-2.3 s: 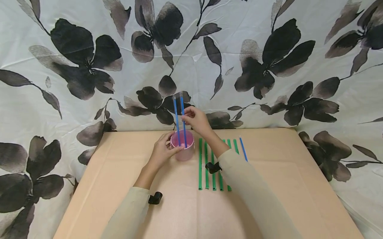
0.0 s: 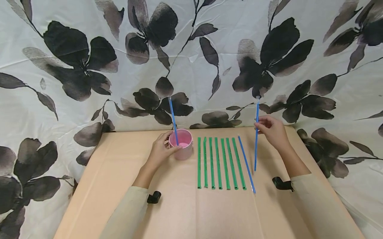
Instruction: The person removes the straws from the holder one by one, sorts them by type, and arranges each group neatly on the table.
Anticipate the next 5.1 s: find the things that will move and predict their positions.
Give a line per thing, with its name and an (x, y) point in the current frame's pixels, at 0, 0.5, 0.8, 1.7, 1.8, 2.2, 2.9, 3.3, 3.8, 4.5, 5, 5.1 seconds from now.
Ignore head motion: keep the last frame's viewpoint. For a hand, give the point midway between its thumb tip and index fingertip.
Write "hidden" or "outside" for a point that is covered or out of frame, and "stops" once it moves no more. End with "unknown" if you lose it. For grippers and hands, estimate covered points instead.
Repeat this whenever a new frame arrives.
blue straw: (257, 135) (257, 151) (256, 160) (254, 166) (253, 166) (253, 168) stops
right hand: (255, 122) (254, 137) (251, 144) (248, 150) (248, 150) (248, 151) (250, 148) (238, 138) (207, 129) (182, 126) (173, 121) (172, 121)

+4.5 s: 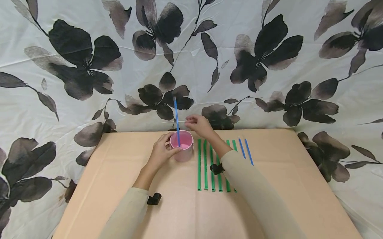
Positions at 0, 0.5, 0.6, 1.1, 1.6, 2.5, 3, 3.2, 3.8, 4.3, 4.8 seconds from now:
blue straw: (178, 122) (178, 120) (178, 120) (183, 115) (193, 108) (233, 96) (254, 117) (260, 123) (264, 144) (259, 153) (258, 157)
left hand: (177, 141) (178, 139) (178, 138) (180, 134) (181, 131) (179, 135) stops
right hand: (184, 122) (176, 117) (175, 117) (181, 111) (192, 99) (234, 90) (255, 106) (262, 112) (263, 129) (255, 139) (253, 144)

